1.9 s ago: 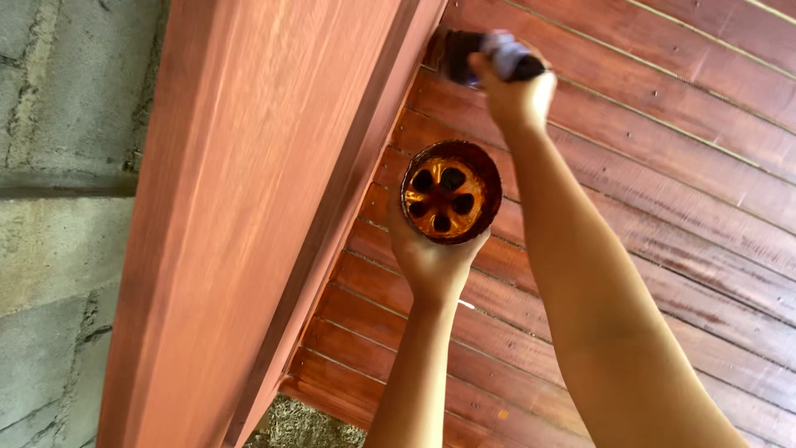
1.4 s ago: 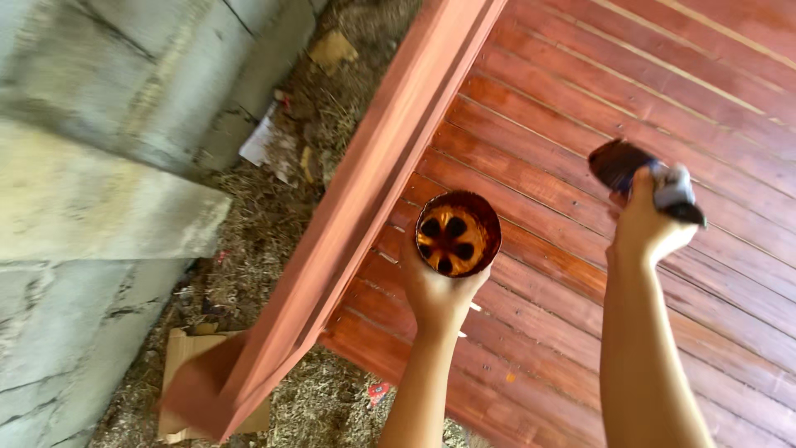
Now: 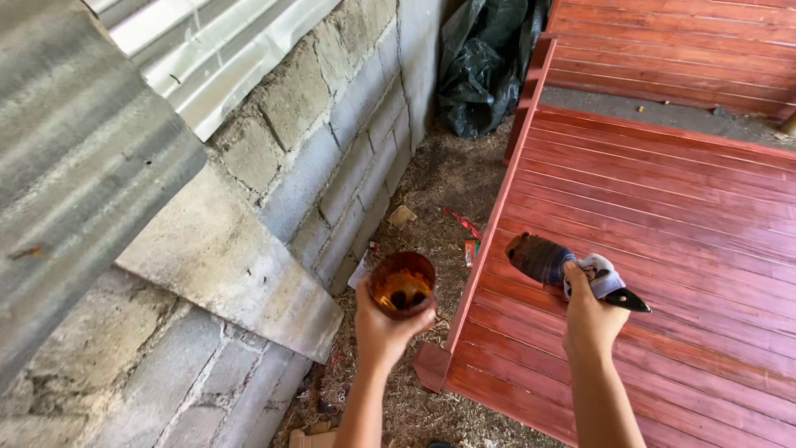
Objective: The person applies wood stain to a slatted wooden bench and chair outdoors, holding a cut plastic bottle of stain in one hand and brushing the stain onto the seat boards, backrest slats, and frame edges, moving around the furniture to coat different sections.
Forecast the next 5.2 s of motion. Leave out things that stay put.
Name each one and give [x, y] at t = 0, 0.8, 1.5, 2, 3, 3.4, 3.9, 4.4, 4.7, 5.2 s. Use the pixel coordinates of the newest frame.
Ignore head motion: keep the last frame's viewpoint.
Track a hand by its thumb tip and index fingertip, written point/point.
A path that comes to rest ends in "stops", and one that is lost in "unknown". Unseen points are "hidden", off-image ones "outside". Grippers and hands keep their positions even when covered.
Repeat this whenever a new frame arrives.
cut plastic bottle of stain: [403, 284] [413, 190] [506, 133] [564, 119] [610, 77] [613, 101] [608, 146] [554, 184] [548, 191] [528, 200]
paintbrush with cloth-wrapped handle: [575, 271] [565, 245] [596, 142] [577, 109] [611, 58] [621, 73] [630, 154] [550, 234] [527, 247] [495, 238]
left hand: [436, 312]/[384, 275] [421, 217]/[405, 176] [501, 158]/[504, 116] [562, 147]/[570, 90] [604, 94]/[628, 52] [607, 115]/[636, 79] [584, 158]/[620, 139] [538, 181]/[571, 184] [533, 188]/[563, 192] [514, 196]/[546, 203]
right hand: [572, 264]/[585, 260] [569, 235]/[579, 241] [586, 139]/[610, 134] [563, 115]/[580, 99] [595, 61]/[615, 54] [602, 76]/[620, 75] [627, 151]/[645, 156] [550, 232]/[557, 242] [524, 244]/[530, 250] [488, 232]/[495, 235]

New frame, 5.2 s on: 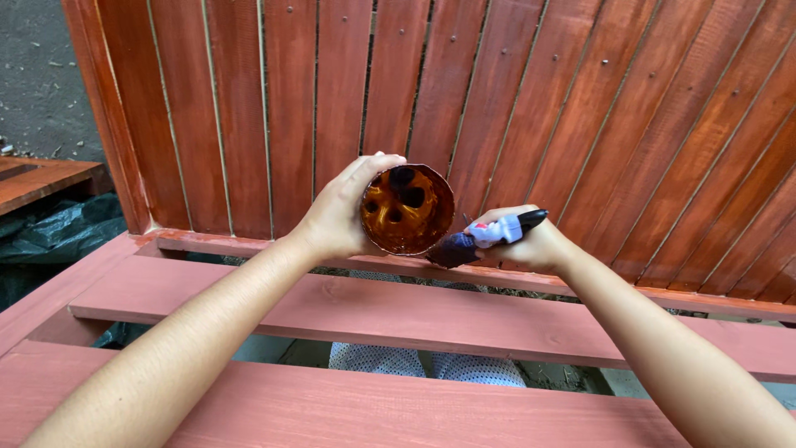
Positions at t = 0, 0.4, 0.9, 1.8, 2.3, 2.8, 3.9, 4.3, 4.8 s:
cut plastic bottle of stain: [407, 209] [445, 213] [447, 213] [475, 226] [470, 219] [483, 234] [331, 201] [317, 201] [280, 206]
paintbrush with cloth-wrapped handle: [485, 236] [520, 250] [496, 251] [637, 276] [582, 266] [600, 271] [469, 242] [401, 229] [444, 241]
left hand: [398, 240]/[403, 160] [432, 246]/[446, 162] [432, 245]/[451, 162] [457, 262]/[484, 176] [456, 258]/[477, 170] [467, 262]/[490, 182] [334, 245]/[322, 149] [323, 248]/[307, 150] [286, 248]/[270, 155]
right hand: [480, 257]/[474, 235] [517, 271]/[509, 248] [496, 271]/[489, 250] [625, 295]/[622, 270] [585, 289]/[574, 263] [603, 291]/[593, 267] [468, 260]/[463, 244] [405, 250]/[401, 233] [441, 262]/[437, 243]

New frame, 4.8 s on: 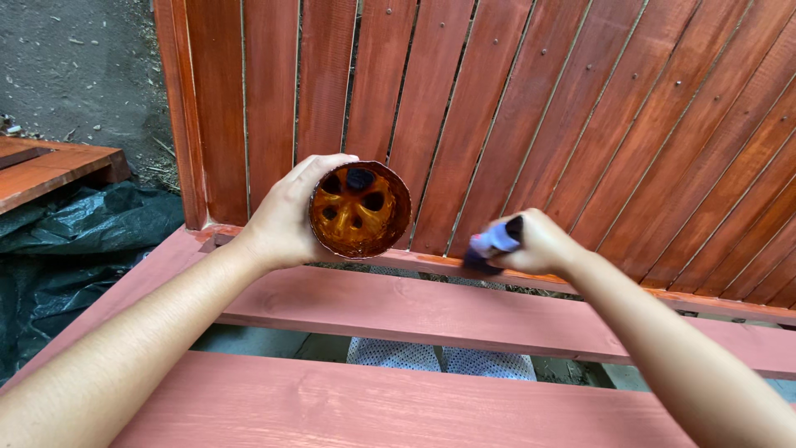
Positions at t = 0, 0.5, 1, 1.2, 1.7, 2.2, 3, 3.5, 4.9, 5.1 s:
cut plastic bottle of stain: [359, 209] [361, 212] [321, 195] [275, 182] [271, 190] [233, 183] [195, 135] [173, 118] [153, 98] [140, 88]
paintbrush with cloth-wrapped handle: [493, 245] [574, 266] [400, 223] [370, 215] [387, 221] [404, 223] [282, 194] [257, 193] [282, 196] [284, 169]
left hand: [359, 250]/[356, 159] [358, 253]/[358, 161] [323, 240]/[310, 143] [285, 231]/[262, 131] [275, 234]/[259, 137] [244, 230]/[215, 134] [214, 193]/[170, 94] [195, 183]/[147, 79] [190, 169]/[132, 64] [186, 162]/[120, 57]
right hand: [490, 265]/[485, 246] [563, 283]/[556, 260] [402, 245]/[398, 226] [376, 238]/[370, 217] [392, 243]/[384, 222] [393, 242]/[391, 227] [278, 215]/[278, 198] [258, 212]/[256, 197] [284, 213]/[280, 194] [272, 199]/[269, 180]

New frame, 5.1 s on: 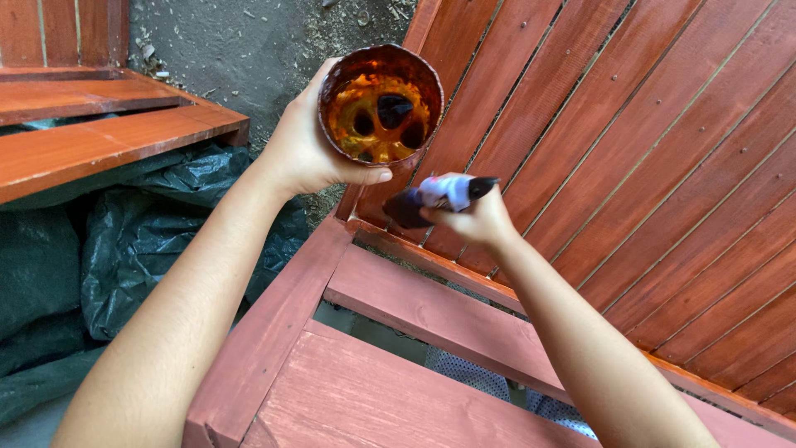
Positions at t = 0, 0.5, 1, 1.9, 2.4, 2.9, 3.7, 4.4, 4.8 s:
cut plastic bottle of stain: [381, 105] [382, 97] [383, 93] [392, 94] [409, 125] [426, 156] [408, 131] [429, 171] [447, 205]
paintbrush with cloth-wrapped handle: [438, 195] [441, 172] [441, 181] [474, 198] [456, 205] [460, 218] [519, 167] [497, 226] [494, 265]
left hand: [390, 177]/[374, 74] [392, 171]/[374, 65] [393, 168]/[373, 61] [400, 168]/[379, 60] [406, 190]/[403, 83] [410, 209]/[422, 111] [410, 191]/[403, 87] [421, 220]/[431, 125] [426, 246]/[456, 157]
right hand: [417, 219]/[420, 201] [413, 187]/[429, 177] [412, 194]/[423, 187] [457, 209]/[461, 196] [439, 223]/[440, 205] [458, 218]/[465, 208] [490, 186]/[498, 177] [474, 252]/[479, 231] [496, 269]/[496, 249]

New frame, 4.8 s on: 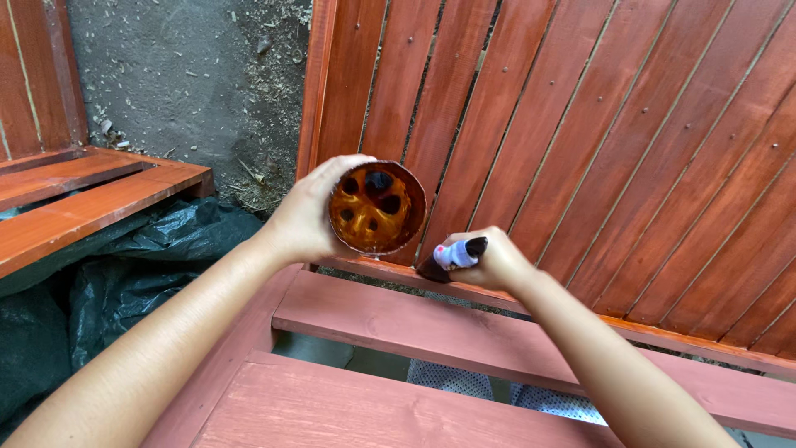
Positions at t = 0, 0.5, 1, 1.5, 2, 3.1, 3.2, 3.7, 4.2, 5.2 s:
cut plastic bottle of stain: [377, 208] [429, 207] [440, 210] [452, 211] [470, 222] [513, 231] [516, 232] [543, 237] [551, 232] [598, 249]
paintbrush with cloth-wrapped handle: [450, 258] [476, 240] [459, 259] [486, 264] [516, 244] [531, 267] [559, 251] [547, 273] [575, 270] [556, 316]
left hand: [367, 251]/[373, 162] [424, 251]/[428, 162] [439, 256]/[439, 169] [453, 256]/[449, 168] [466, 267]/[468, 178] [508, 275]/[512, 185] [508, 278]/[514, 188] [532, 284]/[543, 194] [547, 280]/[553, 188] [593, 294]/[600, 206]
right hand: [453, 261]/[450, 241] [449, 256]/[449, 245] [457, 262]/[461, 249] [480, 270]/[478, 257] [496, 262]/[495, 245] [523, 277]/[523, 259] [532, 268]/[533, 253] [550, 276]/[545, 266] [574, 274]/[573, 264] [562, 314]/[562, 296]

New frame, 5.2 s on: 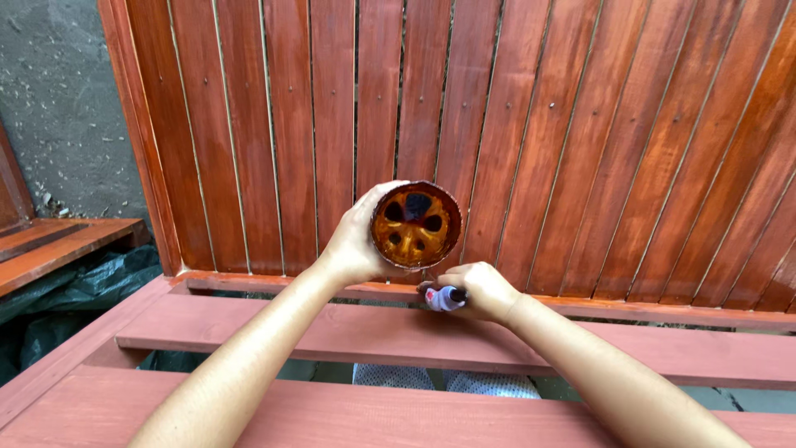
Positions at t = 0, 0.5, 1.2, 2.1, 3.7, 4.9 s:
cut plastic bottle of stain: [415, 225] [423, 228] [439, 229] [467, 232] [475, 195] [442, 189]
paintbrush with cloth-wrapped handle: [440, 297] [471, 260] [502, 263] [528, 267] [558, 317] [478, 275]
left hand: [422, 268]/[408, 186] [426, 270]/[414, 189] [439, 273]/[434, 191] [465, 274]/[461, 189] [477, 244]/[470, 152] [445, 235]/[431, 148]
right hand: [446, 295]/[442, 278] [459, 283]/[455, 262] [481, 278]/[484, 264] [531, 285]/[520, 261] [561, 309]/[543, 297] [483, 276]/[471, 270]

